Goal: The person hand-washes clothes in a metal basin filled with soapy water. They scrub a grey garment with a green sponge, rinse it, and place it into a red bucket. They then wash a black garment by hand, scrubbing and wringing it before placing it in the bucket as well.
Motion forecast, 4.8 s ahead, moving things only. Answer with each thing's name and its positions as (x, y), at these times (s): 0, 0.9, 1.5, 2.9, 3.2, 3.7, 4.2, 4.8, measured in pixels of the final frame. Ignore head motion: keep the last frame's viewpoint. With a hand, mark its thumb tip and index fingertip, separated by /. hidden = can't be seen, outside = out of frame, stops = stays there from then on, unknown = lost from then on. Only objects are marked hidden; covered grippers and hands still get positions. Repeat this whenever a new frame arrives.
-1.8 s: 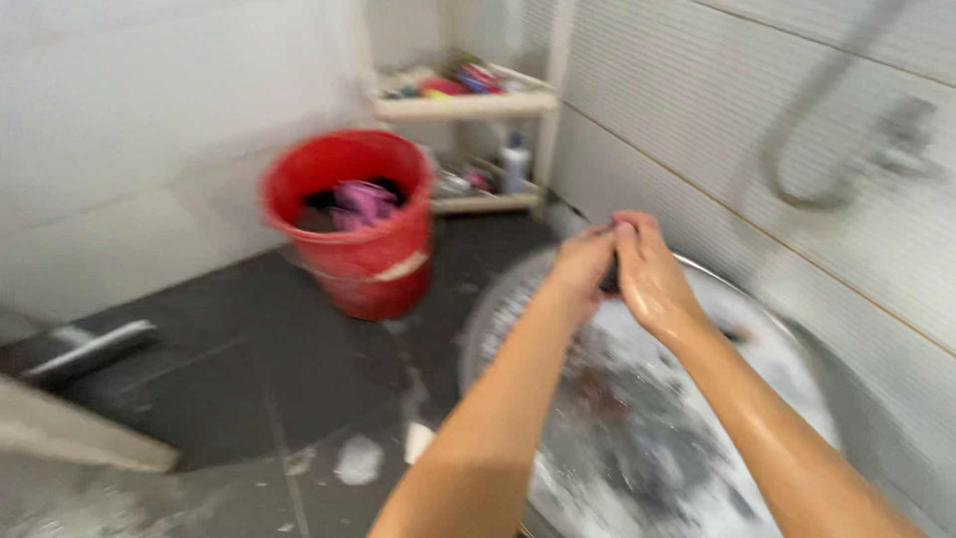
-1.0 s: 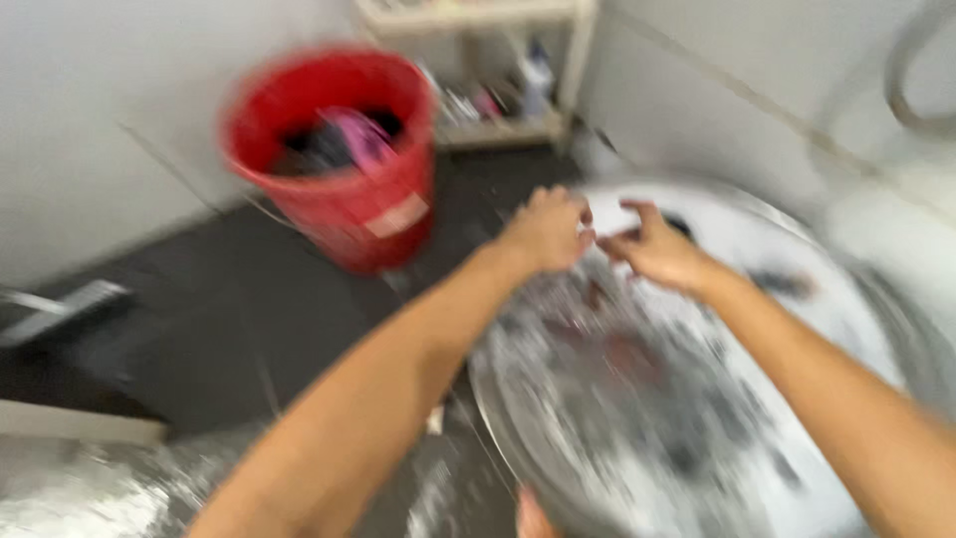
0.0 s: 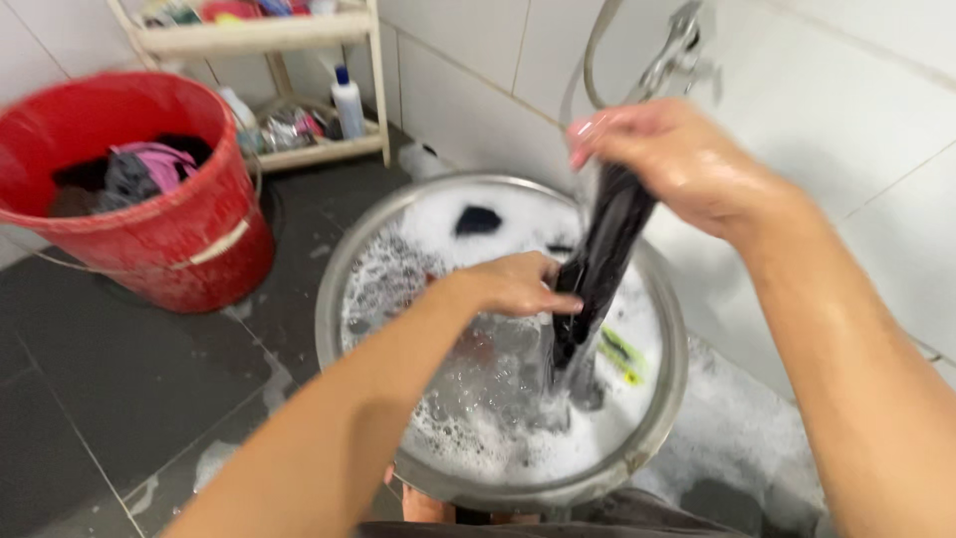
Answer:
black garment: (600, 262) (495, 270) (550, 284) (550, 239) (538, 243) (518, 345) (525, 314) (540, 211)
left hand: (574, 312)/(558, 299) (525, 199)/(502, 217) (531, 321)/(519, 299) (537, 158)/(545, 176) (491, 208)/(509, 226) (485, 333)/(481, 349) (485, 283)/(486, 275) (474, 190)/(465, 177)
right hand: (584, 141)/(581, 166) (477, 288)/(496, 252) (610, 136)/(615, 148) (571, 219)/(556, 223) (634, 171)/(607, 186) (537, 383)/(540, 381) (573, 300)/(562, 295) (637, 139)/(605, 141)

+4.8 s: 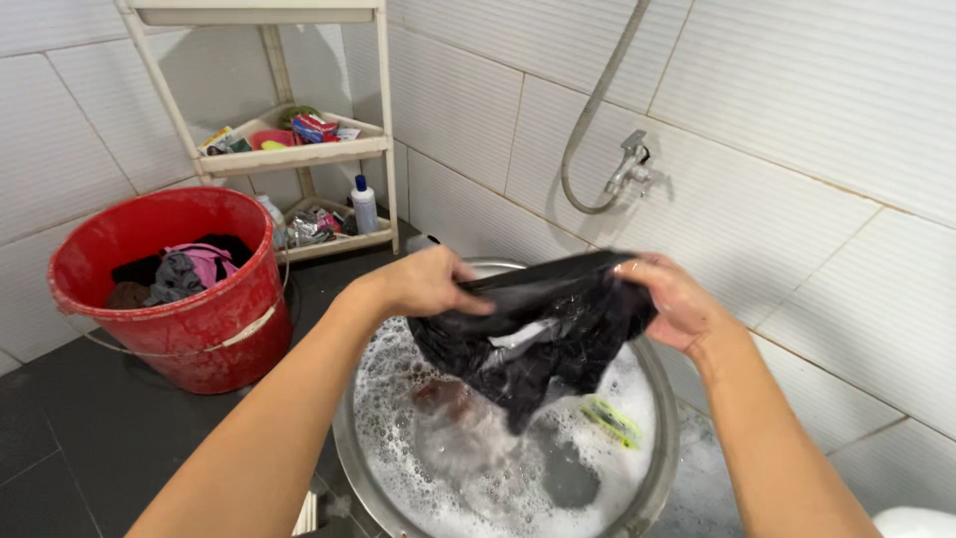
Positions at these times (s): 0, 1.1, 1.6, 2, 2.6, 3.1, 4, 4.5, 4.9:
black garment: (535, 329) (524, 367) (565, 392) (561, 371) (530, 332) (511, 360) (517, 386) (504, 392) (501, 383)
left hand: (480, 312)/(473, 300) (521, 297)/(551, 306) (555, 331)/(564, 347) (552, 324)/(550, 330) (496, 279)/(532, 289) (504, 306)/(523, 307) (529, 315)/(546, 332) (492, 319)/(522, 334) (505, 312)/(525, 330)
right hand: (607, 273)/(585, 272) (517, 323)/(548, 350) (559, 302)/(570, 329) (586, 295)/(570, 310) (540, 294)/(529, 302) (502, 326)/(518, 347) (491, 353)/(514, 376) (484, 354)/(500, 380) (494, 350)/(515, 375)

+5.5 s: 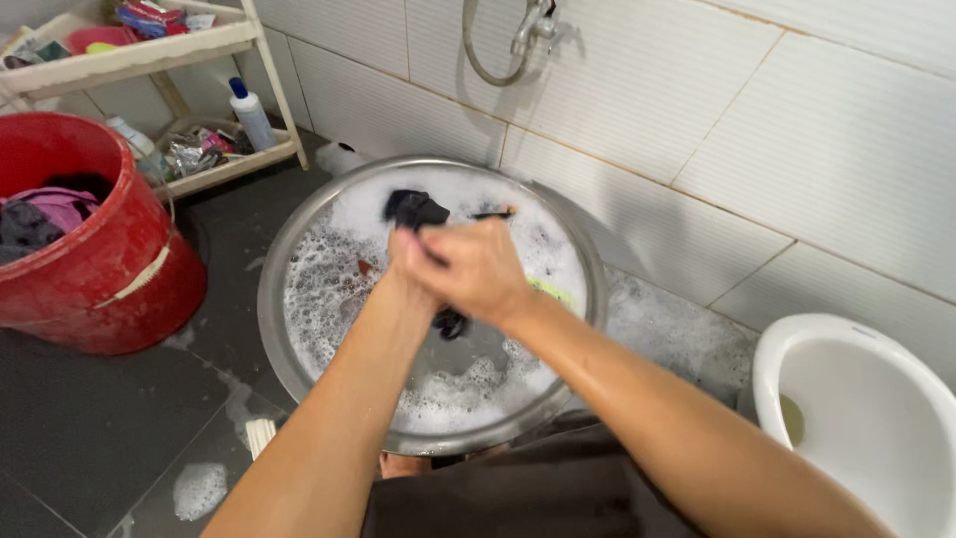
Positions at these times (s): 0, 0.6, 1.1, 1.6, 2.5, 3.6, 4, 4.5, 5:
black garment: (436, 269) (433, 272) (464, 297) (454, 260) (442, 263) (440, 203) (448, 281) (443, 288) (469, 244)
left hand: (423, 206)/(449, 216) (429, 204)/(455, 215) (435, 204)/(462, 222) (431, 203)/(464, 216) (439, 213)/(459, 227) (416, 230)/(431, 241) (409, 211)/(443, 211) (403, 216)/(440, 227) (458, 181)/(473, 206)
right hand: (409, 230)/(437, 264) (411, 245)/(426, 265) (410, 214)/(428, 241) (416, 177)/(437, 205) (431, 211)/(448, 237) (433, 130)/(428, 152) (417, 197)/(442, 231) (404, 208)/(422, 224) (488, 210)/(496, 211)

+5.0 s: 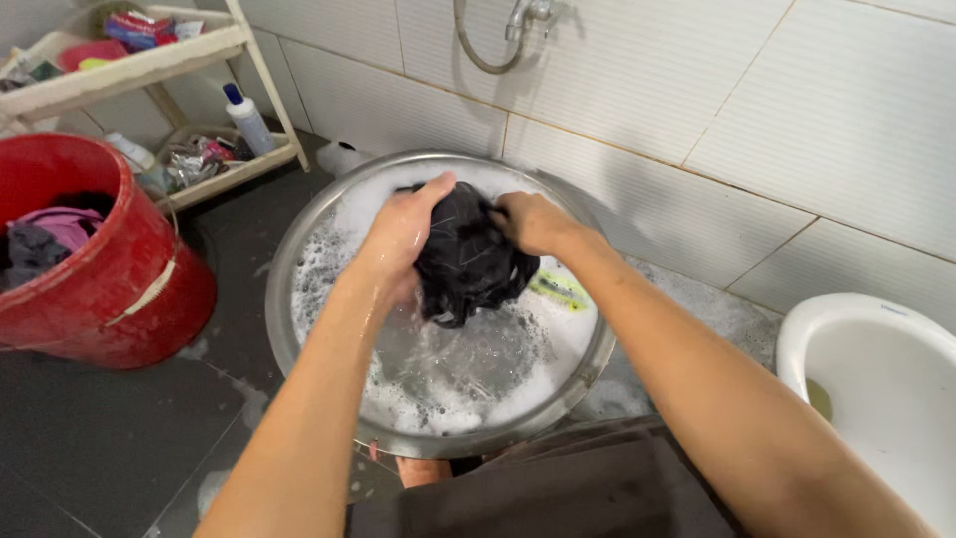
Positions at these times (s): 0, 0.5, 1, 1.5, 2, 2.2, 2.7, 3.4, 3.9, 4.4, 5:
black garment: (468, 254) (457, 295) (468, 253) (467, 299) (430, 301) (448, 322) (452, 346) (461, 255) (446, 285) (452, 297) (410, 278)
left hand: (452, 192)/(469, 216) (463, 256)/(463, 224) (398, 210)/(423, 221) (421, 219)/(457, 223) (410, 220)/(427, 232) (401, 231)/(415, 257) (428, 358)/(419, 337) (417, 220)/(416, 236) (393, 222)/(440, 230) (429, 279)/(430, 289) (357, 194)/(361, 203)
right hand: (486, 218)/(494, 218) (432, 216)/(437, 230) (484, 171)/(473, 181) (411, 191)/(438, 231) (393, 295)/(434, 313) (429, 261)/(447, 273) (465, 376)/(466, 377) (460, 168)/(460, 158) (386, 235)/(413, 262) (426, 219)/(449, 233) (427, 299)/(450, 293)

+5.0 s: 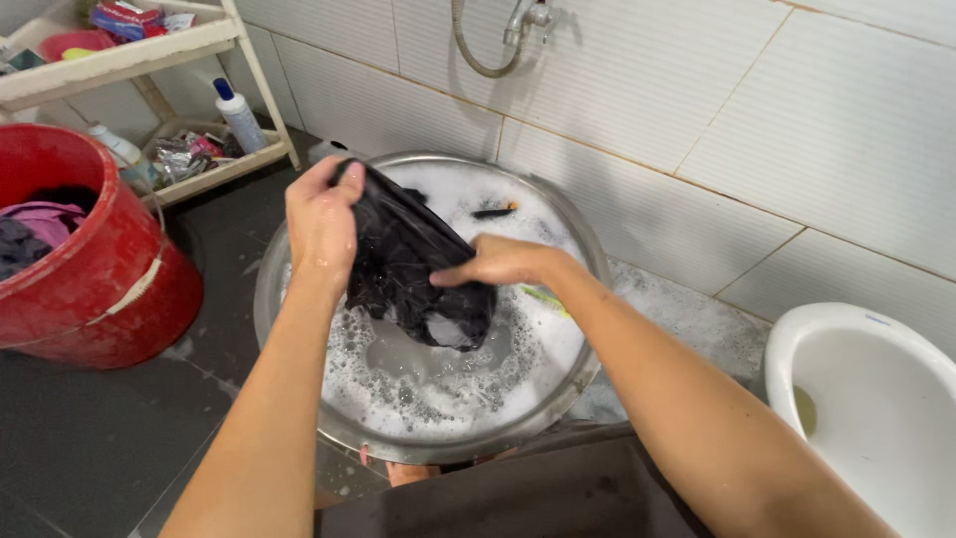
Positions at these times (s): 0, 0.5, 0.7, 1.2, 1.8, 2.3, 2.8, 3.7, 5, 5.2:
black garment: (412, 262) (475, 289) (453, 275) (476, 304) (460, 315) (449, 292) (464, 281) (463, 324) (456, 225) (446, 255)
left hand: (360, 171)/(363, 181) (410, 199)/(437, 205) (429, 213)/(456, 221) (454, 213)/(478, 218) (444, 207)/(462, 226) (434, 204)/(461, 215) (441, 173)/(457, 196) (460, 312)/(458, 279) (445, 201)/(465, 202) (440, 201)/(454, 207)
right hand: (429, 285)/(452, 279) (401, 199)/(419, 219) (409, 191)/(436, 224) (422, 208)/(447, 236) (425, 226)/(451, 248) (406, 237)/(427, 267) (471, 223)/(466, 230) (457, 314)/(467, 309) (416, 184)/(449, 206) (417, 188)/(453, 229)

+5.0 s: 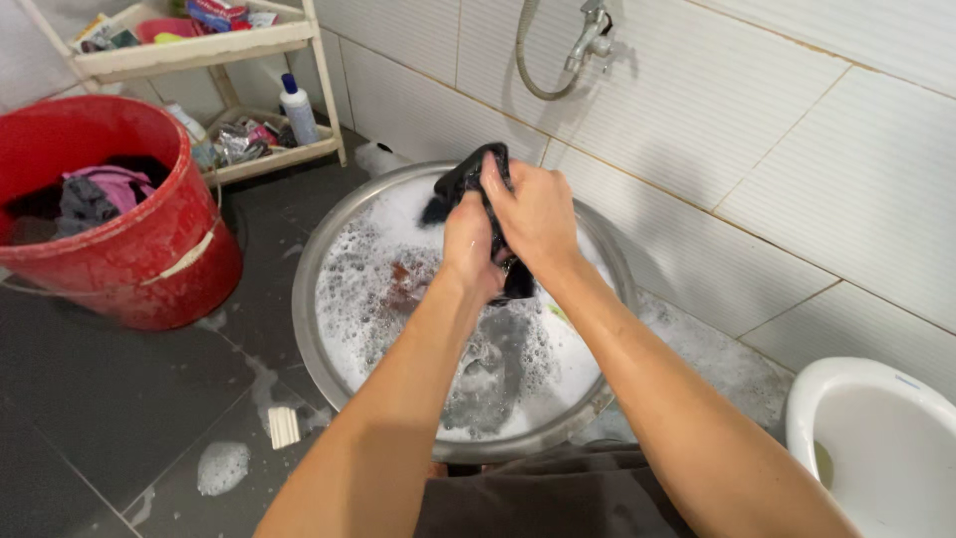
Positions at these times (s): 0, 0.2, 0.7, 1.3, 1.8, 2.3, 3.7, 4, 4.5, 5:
black garment: (490, 217) (480, 243) (504, 250) (498, 244) (489, 246) (505, 205) (503, 244) (446, 180) (181, 110) (40, 183)
left hand: (480, 195)/(499, 198) (476, 194)/(488, 201) (490, 187)/(491, 221) (469, 176)/(495, 189) (524, 263)/(496, 248) (501, 205)/(525, 165) (524, 226)/(521, 249) (468, 155)/(464, 145) (221, 107)/(178, 95) (368, 260)/(380, 250)
right hand: (462, 172)/(488, 197) (462, 176)/(489, 219) (507, 176)/(515, 197) (482, 147)/(500, 187) (487, 202)/(491, 204) (514, 186)/(472, 208) (499, 209)/(507, 214) (468, 157)/(466, 145) (509, 296)/(508, 284) (486, 349)/(463, 317)

